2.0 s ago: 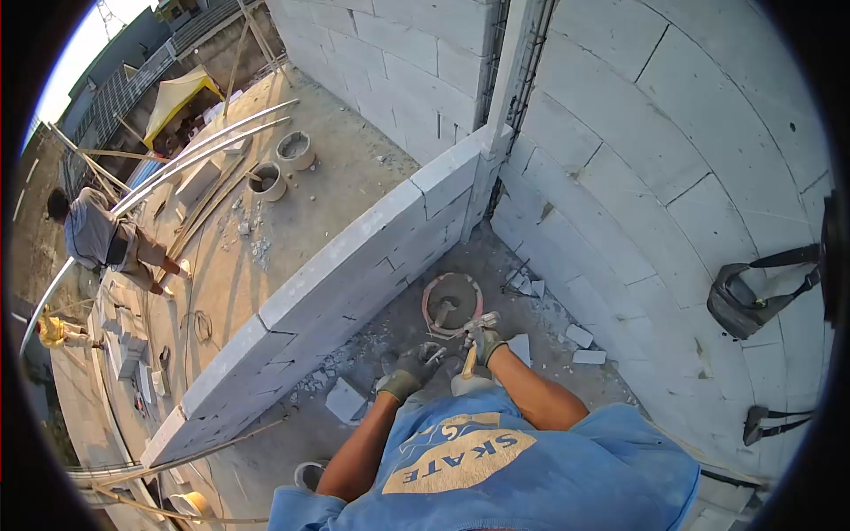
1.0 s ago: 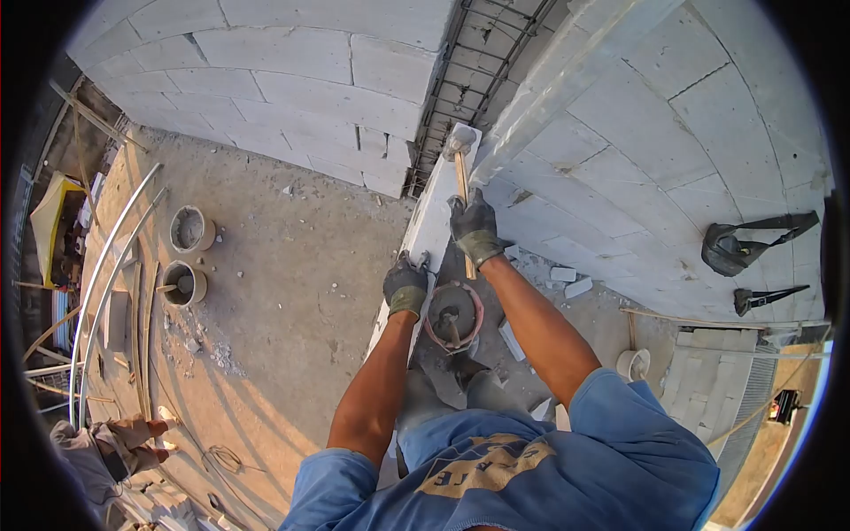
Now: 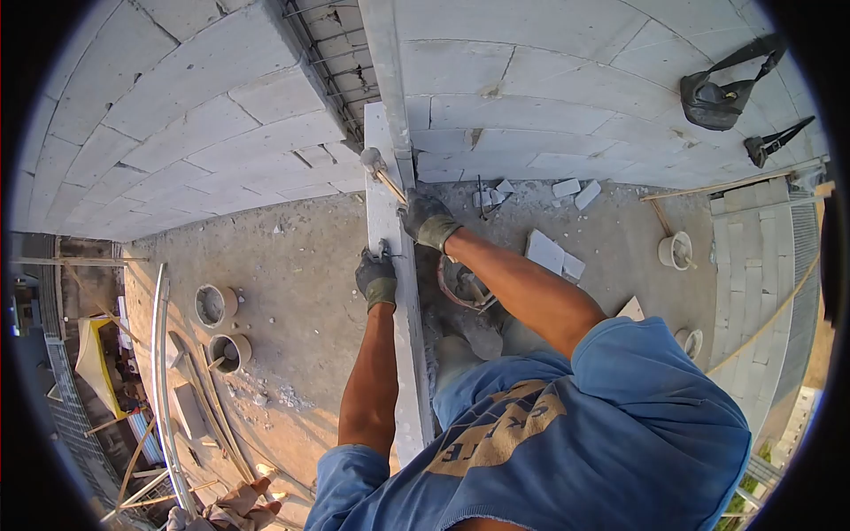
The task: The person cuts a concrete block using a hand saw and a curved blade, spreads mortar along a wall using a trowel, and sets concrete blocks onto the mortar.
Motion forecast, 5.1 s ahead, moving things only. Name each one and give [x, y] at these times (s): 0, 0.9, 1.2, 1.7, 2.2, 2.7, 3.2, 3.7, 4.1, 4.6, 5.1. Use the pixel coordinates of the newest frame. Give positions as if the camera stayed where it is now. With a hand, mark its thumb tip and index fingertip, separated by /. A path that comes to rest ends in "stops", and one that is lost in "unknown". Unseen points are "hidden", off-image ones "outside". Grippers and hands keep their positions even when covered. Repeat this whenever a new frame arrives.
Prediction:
wooden-handled mallet: [384, 177] [485, 188] [452, 150] [415, 104] [425, 121] [462, 167] [371, 170] [398, 188] [415, 185] [497, 233] [551, 268]
left hand: [383, 241]/[371, 252] [352, 207]/[372, 206] [367, 186]/[384, 188] [373, 189]/[380, 198] [371, 189]/[378, 199] [389, 242]/[358, 233] [400, 247]/[359, 244] [398, 250]/[366, 248] [401, 249]/[366, 246] [380, 235]/[364, 244] [368, 238]/[355, 244]
right hand: [400, 209]/[409, 199] [487, 195]/[488, 204] [450, 156]/[452, 163] [439, 126]/[441, 128] [458, 137]/[466, 138] [485, 181]/[490, 186] [392, 192]/[399, 193] [416, 198]/[419, 193] [459, 210]/[455, 202] [452, 219]/[448, 212] [555, 262]/[552, 256]

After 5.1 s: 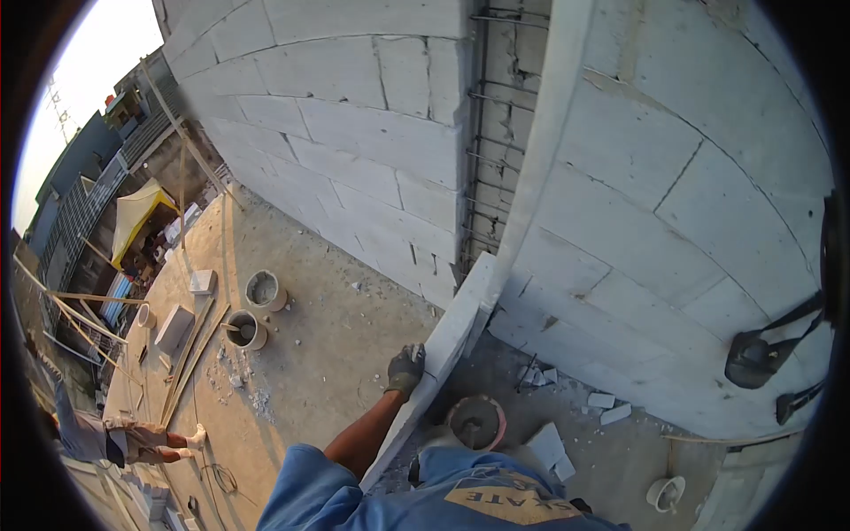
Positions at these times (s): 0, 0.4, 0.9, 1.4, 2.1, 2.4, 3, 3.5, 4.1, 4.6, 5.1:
wooden-handled mallet: [540, 456] [554, 485] [552, 458] [544, 456] hidden hidden hidden hidden hidden hidden hidden
thin string guide line: hidden hidden hidden hidden hidden hidden hidden [520, 292] [470, 374] [476, 340] [505, 308]
left hand: [421, 349]/[410, 345] [462, 456]/[461, 448] outside outside [429, 458]/[435, 451] [461, 347]/[464, 341] [475, 301]/[470, 296] [535, 303]/[532, 294] [496, 309]/[489, 294] [495, 267]/[491, 253] [490, 259]/[494, 250]
right hand: [544, 451]/[545, 445] [554, 489]/[555, 484] [548, 473]/[557, 467] [528, 487]/[532, 488] [503, 314]/[499, 314] [491, 294]/[486, 295] [484, 274]/[473, 268] [516, 266]/[514, 278] [520, 276]/[509, 280] [518, 295]/[511, 304] [517, 312]/[509, 312]

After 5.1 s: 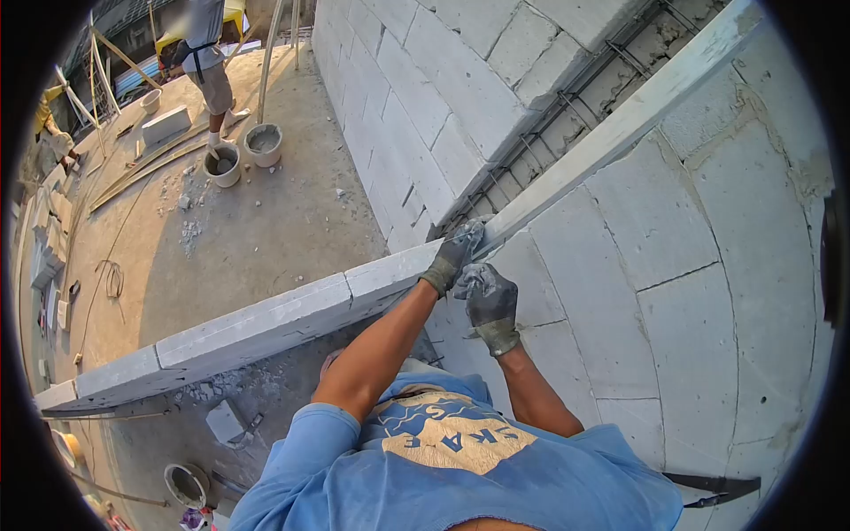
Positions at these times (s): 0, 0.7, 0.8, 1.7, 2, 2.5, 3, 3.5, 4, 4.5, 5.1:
thin string guide line: [462, 272] [442, 267] [440, 264] [381, 264] [330, 298] [289, 311] [270, 333] [278, 322] [259, 300] [249, 272] [293, 267]
left hand: [478, 226]/[486, 224] [486, 235]/[487, 221] [488, 228]/[492, 224] [489, 222]/[491, 224] [490, 222]/[491, 221] [490, 221]/[492, 225] [492, 221]/[487, 233] [492, 222]/[487, 232] [495, 224]/[487, 233] [451, 268]/[448, 264] [331, 526]/[344, 527]
right hand: [473, 277]/[466, 272] [477, 179]/[474, 174] [484, 176]/[482, 174] [527, 196]/[517, 187] [527, 227]/[527, 216] [525, 241]/[518, 226] [534, 228]/[532, 213] [522, 222]/[523, 204] [510, 223]/[514, 204] [418, 272]/[421, 248] [417, 383]/[412, 375]

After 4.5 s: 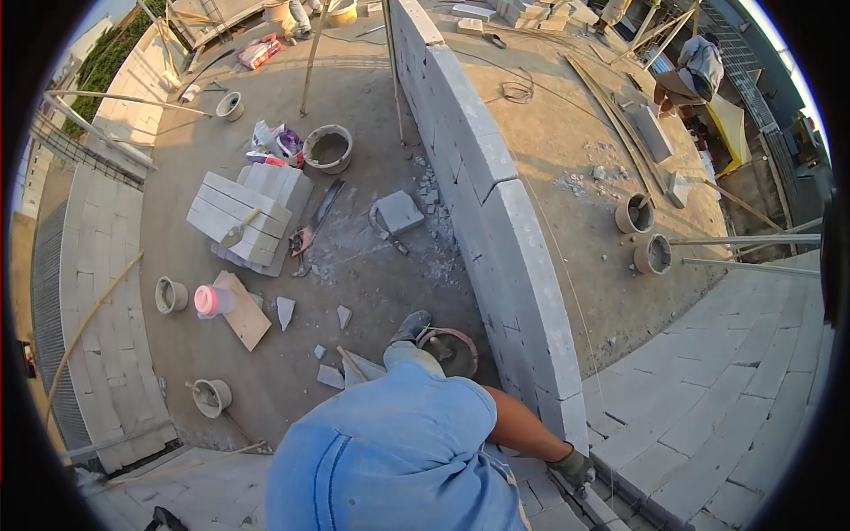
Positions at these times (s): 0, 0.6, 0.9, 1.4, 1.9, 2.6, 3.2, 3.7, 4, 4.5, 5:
masonry trowel: [438, 348] [438, 348] [438, 348] [438, 348] [438, 348] [440, 347] [435, 359] [426, 374] [441, 386] [585, 456] [584, 442]
thin string guide line: [564, 272] [518, 251] stops
left hand: [582, 491]/[583, 485] [299, 323]/[295, 334] [279, 375]/[288, 387] [296, 350]/[301, 356] [294, 320]/[296, 324] [320, 337]/[321, 315] [328, 347]/[328, 326] [332, 349]/[332, 328] [346, 338]/[346, 319] [489, 331]/[494, 317] [483, 259]/[490, 251]
right hand: [597, 477]/[612, 474] [466, 450]/[471, 443] [487, 405]/[484, 407] [430, 420]/[431, 423] [439, 438]/[437, 444] [456, 348]/[450, 345] [431, 368]/[432, 369] [420, 392]/[425, 391] [421, 408]/[423, 406] [573, 460]/[575, 447] [584, 442]/[592, 430]

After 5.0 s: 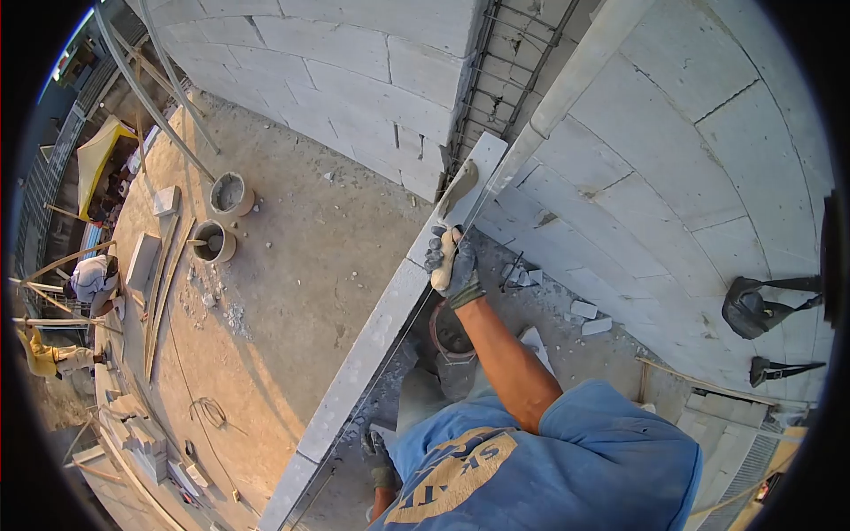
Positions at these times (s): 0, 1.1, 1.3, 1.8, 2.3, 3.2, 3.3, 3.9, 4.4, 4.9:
masonry trowel: [453, 219] [483, 342] [482, 335] [456, 347] [475, 349] [373, 375] [368, 383] [361, 405] [401, 356] [432, 385]
left hand: [375, 434]/[363, 428] [360, 420]/[350, 410] [355, 392]/[334, 380] [351, 394]/[329, 382] [360, 395]/[336, 383] [332, 440]/[305, 424] stops
right hand: [455, 230]/[437, 229] [492, 362]/[491, 356] [491, 347]/[492, 346] [462, 354]/[463, 356] [485, 368]/[487, 367] [385, 381]/[366, 391] [380, 387]/[361, 396] [370, 418]/[356, 417] [409, 380]/[403, 380] [441, 415]/[447, 407]

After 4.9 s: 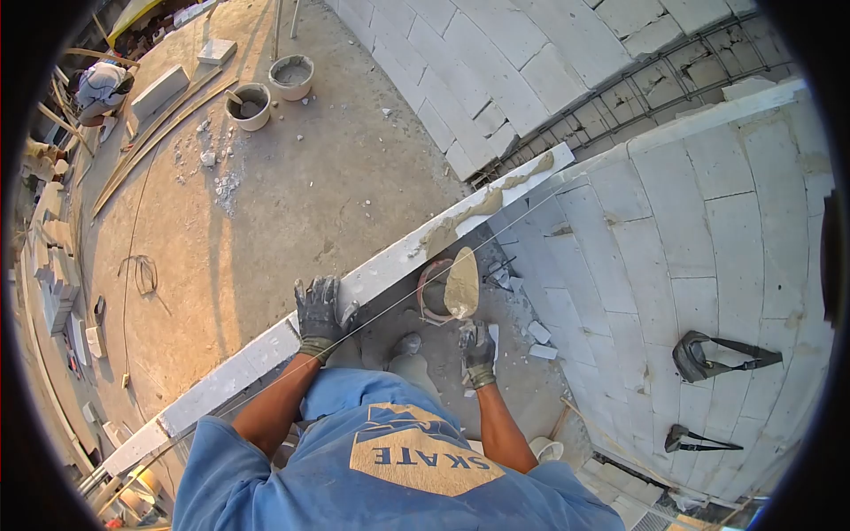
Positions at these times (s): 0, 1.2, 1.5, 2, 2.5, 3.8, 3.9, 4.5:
masonry trowel: [462, 300] [474, 259] [428, 293] [504, 239] [556, 204] [572, 181] [566, 175] [551, 192]
right hand: [466, 328]/[470, 324] [496, 266]/[496, 279] [450, 308]/[451, 310] [524, 265]/[526, 256] [562, 224]/[564, 219] [574, 187]/[570, 195] [566, 177]/[567, 185] [568, 207]/[559, 214]

